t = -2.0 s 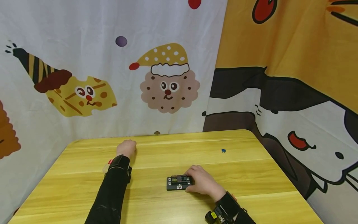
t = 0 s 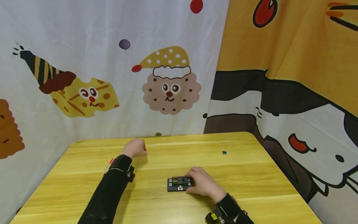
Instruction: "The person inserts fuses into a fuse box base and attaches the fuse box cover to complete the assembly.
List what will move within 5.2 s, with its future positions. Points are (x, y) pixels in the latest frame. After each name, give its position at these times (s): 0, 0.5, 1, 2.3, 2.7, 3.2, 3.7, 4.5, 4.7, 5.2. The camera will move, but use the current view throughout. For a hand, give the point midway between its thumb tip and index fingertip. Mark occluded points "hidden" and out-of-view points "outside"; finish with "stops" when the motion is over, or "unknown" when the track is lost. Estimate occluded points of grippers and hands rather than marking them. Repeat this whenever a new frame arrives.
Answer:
small red blade fuse: (145, 149) (149, 149) (155, 150) (163, 159) (166, 162) (171, 165) (175, 168) (178, 171) (178, 171) (180, 173)
left hand: (143, 153) (147, 152) (156, 154) (165, 162) (168, 165) (172, 169) (176, 172) (181, 176) stops
right hand: (187, 186) (187, 186) (187, 186) (189, 170) (187, 166) (184, 168) (183, 171) (181, 176) stops

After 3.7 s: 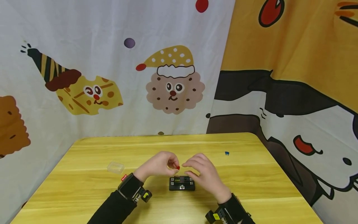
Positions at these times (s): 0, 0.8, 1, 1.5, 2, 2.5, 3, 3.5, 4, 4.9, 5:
small red blade fuse: (177, 167) (180, 170) (181, 170) (183, 173) (184, 173) (185, 173) (188, 170) stops
left hand: (179, 171) (184, 175) (185, 176) (185, 177) (187, 176) (185, 173) (182, 173) (178, 176) (176, 182) (175, 187) (175, 187)

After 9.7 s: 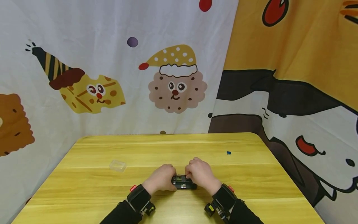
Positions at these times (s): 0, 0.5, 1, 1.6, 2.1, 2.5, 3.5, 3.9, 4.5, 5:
right hand: (188, 177) (188, 177) (188, 177) (188, 177) (194, 169) (201, 166) (221, 159) (225, 156) (233, 154) (234, 157)

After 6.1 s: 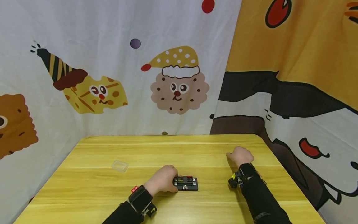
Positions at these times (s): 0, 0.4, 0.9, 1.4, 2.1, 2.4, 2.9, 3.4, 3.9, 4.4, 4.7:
small blue blade fuse: hidden hidden hidden hidden hidden hidden (221, 151) (212, 151) (206, 154) (200, 158) (197, 161)
left hand: (177, 187) (177, 187) (178, 187) (177, 187) (178, 187) (177, 187) (178, 187) (178, 187) (178, 187) (181, 177) (184, 171)
right hand: (234, 158) (233, 158) (233, 158) (234, 158) (235, 158) (232, 156) (223, 153) (214, 154) (208, 157) (202, 162) (199, 164)

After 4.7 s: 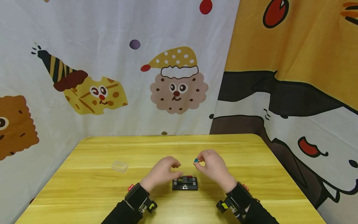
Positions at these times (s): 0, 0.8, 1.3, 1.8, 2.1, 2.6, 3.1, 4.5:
small blue blade fuse: (196, 161) (190, 166) (189, 168) (186, 166) (187, 167) (187, 167) (188, 168) (190, 156)
left hand: (183, 171) (188, 167) (188, 168) (186, 168) (187, 169) (188, 170) (188, 170) (187, 161)
right hand: (199, 164) (192, 169) (191, 170) (191, 167) (192, 165) (190, 168) (190, 169) (195, 157)

